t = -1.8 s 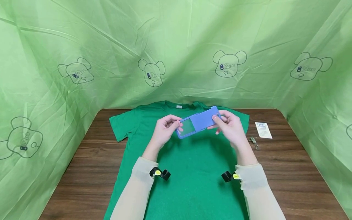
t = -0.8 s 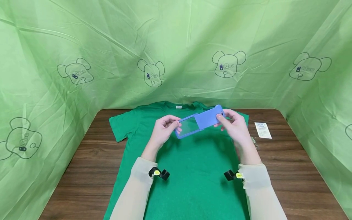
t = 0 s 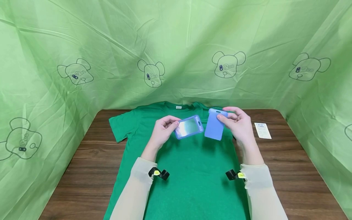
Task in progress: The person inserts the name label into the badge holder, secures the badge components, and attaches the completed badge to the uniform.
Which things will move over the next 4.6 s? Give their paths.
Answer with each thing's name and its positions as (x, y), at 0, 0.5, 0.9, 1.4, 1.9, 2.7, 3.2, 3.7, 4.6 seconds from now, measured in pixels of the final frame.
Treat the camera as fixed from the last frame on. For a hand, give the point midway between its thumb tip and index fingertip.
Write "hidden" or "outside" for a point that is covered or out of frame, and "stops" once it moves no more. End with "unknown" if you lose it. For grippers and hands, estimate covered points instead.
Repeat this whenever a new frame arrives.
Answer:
solid blue badge back cover: (216, 124) (218, 127) (218, 129) (232, 131) (261, 135) (273, 148) (273, 150) (272, 152) (270, 153)
right hand: (221, 112) (218, 113) (218, 115) (236, 120) (266, 125) (277, 140) (276, 142) (276, 142) (274, 141)

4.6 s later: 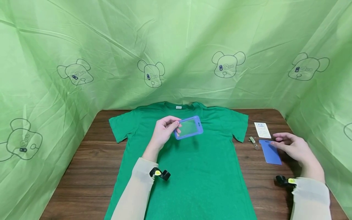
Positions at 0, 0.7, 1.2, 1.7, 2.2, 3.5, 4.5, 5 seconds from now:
white paper ID card label: (262, 130) (262, 130) (262, 130) (262, 130) (262, 129) (263, 128) (238, 116) (197, 159)
right hand: (273, 140) (268, 131) (266, 129) (264, 129) (263, 129) (260, 127) (232, 113) (218, 117)

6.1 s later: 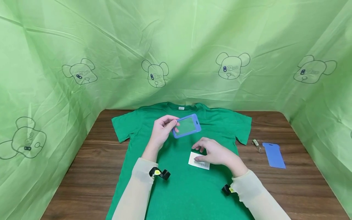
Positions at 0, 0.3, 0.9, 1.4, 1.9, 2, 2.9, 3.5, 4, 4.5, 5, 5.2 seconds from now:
white paper ID card label: (199, 161) (199, 161) (202, 164) (214, 148) (221, 134) (221, 134) (215, 135) (219, 134) (214, 135) (217, 123) (209, 126) (209, 125)
right hand: (193, 155) (190, 156) (195, 158) (211, 139) (214, 134) (214, 134) (216, 133) (214, 125) (218, 128) (224, 119) (218, 125) (217, 125)

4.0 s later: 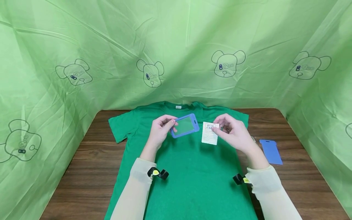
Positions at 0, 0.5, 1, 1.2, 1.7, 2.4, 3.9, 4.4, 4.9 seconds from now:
blue badge holder frame with clear window: (185, 125) (186, 126) (187, 127) (187, 128) (187, 127) (193, 129) (196, 128) stops
white paper ID card label: (210, 133) (213, 122) (205, 125) (205, 124) (205, 123) (197, 128) (194, 128) stops
left hand: (175, 120) (176, 120) (178, 121) (178, 121) (179, 121) (185, 124) stops
right hand: (214, 127) (220, 117) (214, 123) (214, 124) (213, 124) (206, 127) (203, 129) (203, 130) (207, 129)

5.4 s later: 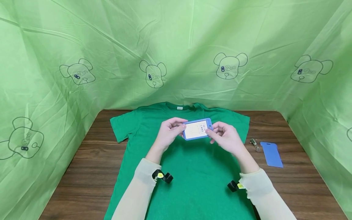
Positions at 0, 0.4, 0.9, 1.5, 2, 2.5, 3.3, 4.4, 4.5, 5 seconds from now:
solid blue badge back cover: (272, 155) (272, 155) (272, 155) (272, 155) (272, 155) (272, 155) (275, 152) (275, 149) (275, 149) (273, 146)
right hand: (208, 132) (208, 131) (213, 128) (238, 132) (265, 137) (270, 144) (270, 144) (275, 145) (275, 146) (272, 140)

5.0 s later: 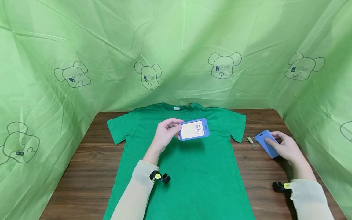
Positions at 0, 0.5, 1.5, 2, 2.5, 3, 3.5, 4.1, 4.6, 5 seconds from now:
solid blue badge back cover: (268, 144) (268, 140) (248, 127) (233, 118) (225, 120) (223, 121) (223, 121) (222, 119) (218, 121) (216, 123)
right hand: (268, 138) (268, 131) (252, 119) (236, 107) (230, 112) (230, 111) (229, 110) (231, 113) (226, 115) (224, 116)

